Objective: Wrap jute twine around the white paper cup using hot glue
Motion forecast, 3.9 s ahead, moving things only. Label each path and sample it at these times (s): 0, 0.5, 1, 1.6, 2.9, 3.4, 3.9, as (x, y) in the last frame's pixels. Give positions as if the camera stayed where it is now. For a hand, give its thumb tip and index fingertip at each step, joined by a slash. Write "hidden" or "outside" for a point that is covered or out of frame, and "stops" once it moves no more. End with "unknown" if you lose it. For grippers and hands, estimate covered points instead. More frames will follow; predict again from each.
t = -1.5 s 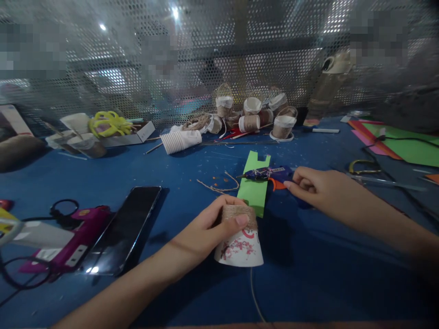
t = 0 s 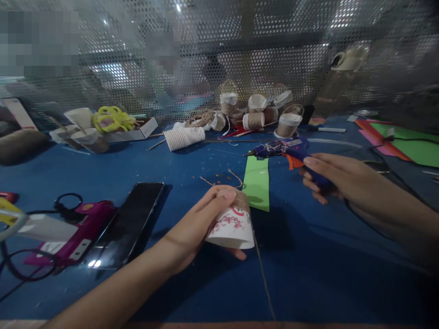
white paper cup wrapped in twine: (231, 220) (227, 205) (219, 200) (218, 196) (223, 196) stops
blue hot glue gun: (289, 152) (291, 160) (297, 172) (302, 190) (307, 196) (308, 196) hidden
jute twine strand: (262, 270) (261, 264) (256, 256) (252, 261) (255, 263) stops
left hand: (238, 188)/(240, 197) (232, 183)/(231, 186) (226, 178)/(221, 178) (212, 170)/(229, 176) (216, 173)/(231, 178) (219, 173)/(222, 171) (221, 174)/(219, 169)
right hand: (296, 159)/(305, 175) (285, 181)/(298, 192) (279, 184)/(288, 203) (276, 207)/(299, 230) (281, 213)/(321, 232) (287, 217)/(322, 233) unknown

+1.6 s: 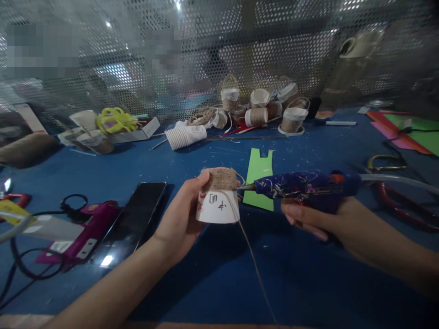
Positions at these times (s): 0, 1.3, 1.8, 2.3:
blue hot glue gun: (309, 188) (314, 195) (315, 195) hidden
left hand: (212, 169)/(231, 175) (217, 172)/(232, 177) (219, 172)/(223, 170) (221, 173)/(220, 167)
right hand: (280, 207)/(305, 230) (285, 212)/(330, 233) (292, 217)/(331, 234) unknown

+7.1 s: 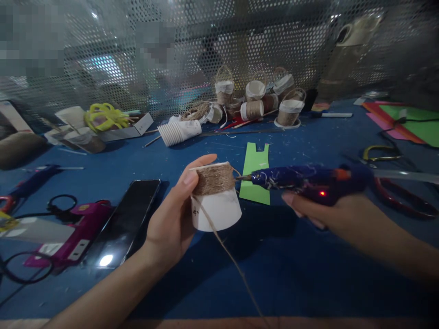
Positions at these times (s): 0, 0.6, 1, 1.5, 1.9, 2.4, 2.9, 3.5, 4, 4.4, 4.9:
white paper cup wrapped in twine: (215, 196) (212, 192) (220, 197) (228, 200) (230, 207) (234, 212) (236, 216) (239, 219) (242, 221) (243, 223) (245, 224)
blue hot glue gun: hidden (284, 167) (279, 176) stops
jute twine strand: (235, 264) (234, 265) (239, 269) (277, 282) (295, 260) (294, 255) (294, 257) (294, 258) (296, 260) (297, 262) (298, 264)
left hand: (200, 166)/(214, 159) (196, 163)/(210, 159) (215, 174)/(218, 166) (241, 187)/(227, 173) (245, 190)/(237, 185) (247, 193)/(241, 191) (248, 192)/(240, 194) (252, 194)/(242, 194) (254, 198)/(248, 196) (254, 202)/(249, 196) (254, 205)/(247, 197)

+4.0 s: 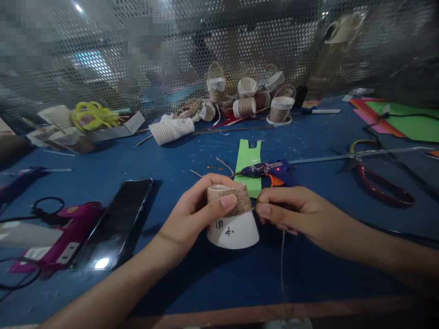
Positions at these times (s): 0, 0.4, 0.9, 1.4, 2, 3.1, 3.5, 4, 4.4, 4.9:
jute twine strand: (283, 250) (284, 252) (285, 254) (288, 254) (287, 255) (286, 254) (286, 255) (260, 267) stops
left hand: (242, 193)/(238, 191) (242, 196)/(239, 192) (242, 200)/(237, 193) (243, 203)/(237, 194) (245, 205)/(240, 195) (240, 192)/(234, 193) (241, 193)/(236, 193) (234, 181)/(231, 189) (231, 184)/(231, 189) (231, 185)/(229, 189)
right hand: (252, 206)/(270, 229) (250, 212)/(272, 229) (248, 214)/(277, 231) (249, 216)/(277, 233) (248, 216)/(275, 233) (249, 215)/(269, 232) (249, 214)/(270, 233) (258, 230)/(245, 215) (254, 238)/(239, 214) (254, 231)/(239, 214)

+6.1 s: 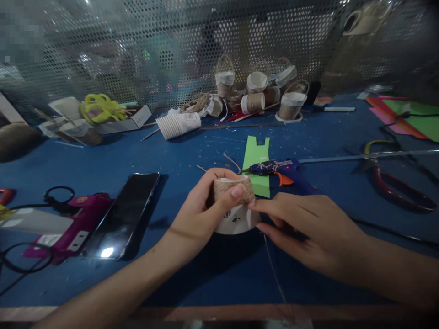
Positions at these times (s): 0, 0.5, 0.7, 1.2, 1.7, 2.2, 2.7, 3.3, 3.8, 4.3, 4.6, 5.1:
white paper cup wrapped in twine: (235, 205) (235, 208) (239, 214) (252, 203) (244, 209) (250, 224) (249, 224) (224, 187) (214, 187) (219, 192) (220, 189) (217, 186)
blue hot glue gun: (283, 169) (283, 169) (283, 169) (283, 169) (283, 169) (285, 169) (289, 147) (291, 142) (294, 152) (308, 160) (304, 175) (307, 174)
jute twine strand: (271, 261) (274, 262) (279, 272) (283, 271) (278, 267) (280, 269) (277, 269) (259, 257) (253, 256) (219, 257) (220, 253) (215, 250)
left hand: (243, 182)/(238, 185) (232, 182)/(238, 176) (231, 186)/(239, 173) (263, 209)/(252, 178) (266, 225)/(247, 186) (268, 235)/(253, 194) (267, 235)/(252, 195) (238, 194)/(221, 156) (241, 191)/(216, 161) (210, 156)/(224, 165) (210, 153)/(222, 164) (205, 153)/(224, 165)
right hand: (263, 224)/(247, 212) (271, 216)/(264, 198) (261, 231)/(250, 193) (255, 227)/(251, 188) (270, 209)/(263, 198) (287, 175)/(306, 183) (294, 152)/(299, 160) (290, 149)/(288, 169) (278, 167)/(276, 189) (279, 185)/(292, 203) (276, 195)/(287, 215) (279, 193)/(305, 217)

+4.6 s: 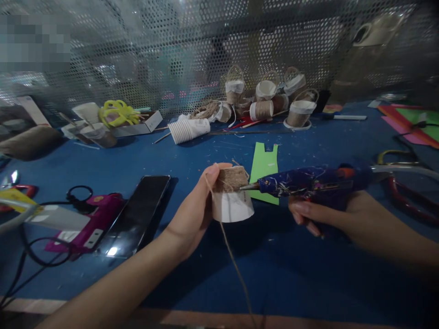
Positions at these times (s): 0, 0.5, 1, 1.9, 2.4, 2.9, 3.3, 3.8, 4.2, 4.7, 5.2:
blue hot glue gun: (317, 183) (319, 182) (319, 182) (321, 184) (321, 184) (322, 186) (321, 185) (321, 187) (321, 187) (321, 185) (325, 187)
jute twine strand: (232, 258) (227, 254) (225, 253) (221, 254) (217, 255) (217, 254) (217, 254) (214, 255) (214, 255) (207, 256) (206, 258)
left hand: (224, 159)/(233, 169) (219, 159)/(235, 170) (221, 158)/(235, 169) (226, 160)/(228, 168) (224, 161)/(227, 168) (231, 163)/(227, 169) (230, 163)/(225, 168) (227, 163)/(222, 165) (231, 165)/(224, 162) (222, 161)/(222, 160) (222, 160)/(225, 159)
right hand: (288, 203)/(299, 223) (290, 200)/(317, 226) (292, 200)/(323, 226) (296, 202)/(325, 230) (296, 204)/(325, 229) (297, 204)/(325, 227) (298, 203)/(325, 227) (298, 205)/(327, 229) (295, 204)/(324, 227) (298, 204)/(326, 228) (298, 206)/(321, 227)

